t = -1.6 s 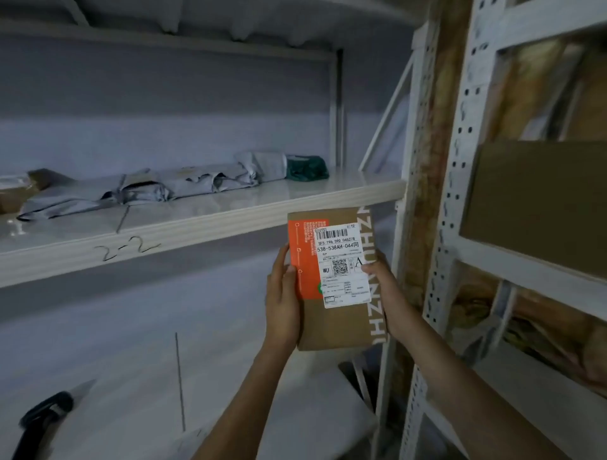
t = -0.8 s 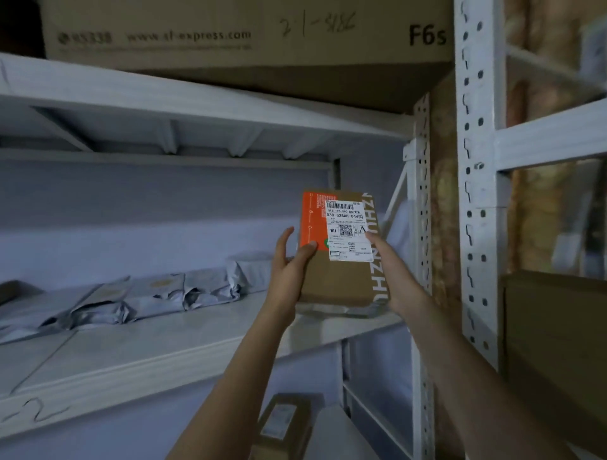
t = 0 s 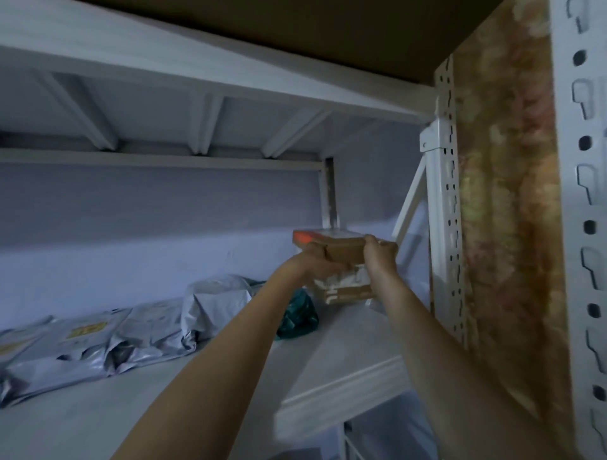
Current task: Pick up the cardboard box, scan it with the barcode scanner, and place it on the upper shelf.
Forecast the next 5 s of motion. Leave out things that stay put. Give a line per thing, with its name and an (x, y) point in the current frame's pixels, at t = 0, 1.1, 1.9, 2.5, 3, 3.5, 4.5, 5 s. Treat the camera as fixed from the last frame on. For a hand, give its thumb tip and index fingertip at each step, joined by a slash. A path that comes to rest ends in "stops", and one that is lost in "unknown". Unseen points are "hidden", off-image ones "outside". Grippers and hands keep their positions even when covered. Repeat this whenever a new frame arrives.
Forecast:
cardboard box with orange patch: (343, 261) (324, 279) (319, 283) (319, 283) (319, 283) (319, 283) (319, 283) hidden
plain cardboard box with white label: (296, 455) (296, 455) (296, 455) (296, 455) outside outside hidden hidden
left hand: (353, 266)/(331, 255) (306, 271)/(294, 265) outside outside outside outside outside outside
right hand: (367, 232)/(374, 244) (341, 279)/(339, 268) outside outside outside outside outside outside

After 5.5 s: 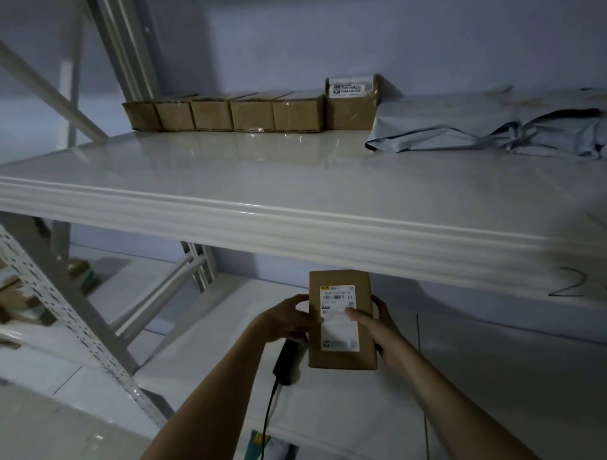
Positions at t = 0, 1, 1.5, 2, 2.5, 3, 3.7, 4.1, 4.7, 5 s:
plain cardboard box with white label: (341, 320) (366, 338) (356, 328) (351, 329) (354, 329) (352, 328) (372, 329) (371, 330) (395, 351) (450, 418)
black barcode scanner: (287, 358) (298, 352) (289, 306) (299, 302) (300, 302) (301, 300) (292, 344) (288, 346) stops
left hand: (323, 324)/(317, 303) (297, 358)/(299, 358) (301, 307)/(296, 311) (308, 306)/(305, 307) (309, 306)/(310, 309) (310, 303)/(315, 303) (298, 342)/(291, 346) (281, 334)/(268, 338) (369, 314)/(378, 315) (419, 363)/(425, 349)
right hand: (344, 312)/(365, 296) (366, 328)/(408, 335) (347, 318)/(374, 326) (339, 320)/(371, 330) (346, 320)/(374, 329) (343, 320)/(367, 326) (375, 323)/(386, 333) (382, 327)/(382, 333) (408, 349)/(408, 335) (473, 426)/(475, 400)

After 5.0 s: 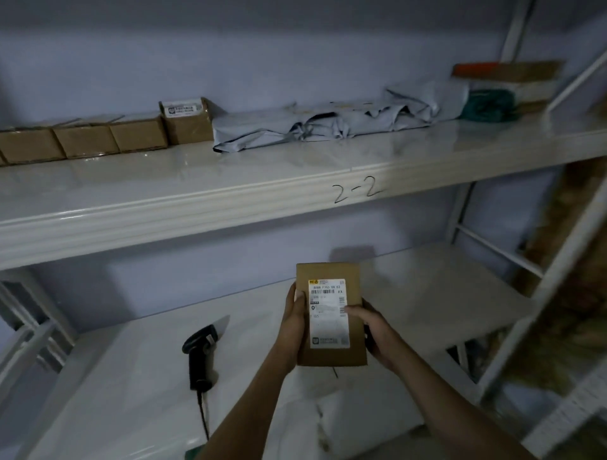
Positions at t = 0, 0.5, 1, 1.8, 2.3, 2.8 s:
plain cardboard box with white label: (330, 314) (489, 299) outside outside outside (532, 36)
left hand: (302, 290)/(304, 283) (460, 270)/(447, 242) outside outside outside (530, 43)/(514, 32)
right hand: (341, 309)/(339, 297) (517, 297)/(499, 280) outside outside outside (554, 24)/(579, 11)

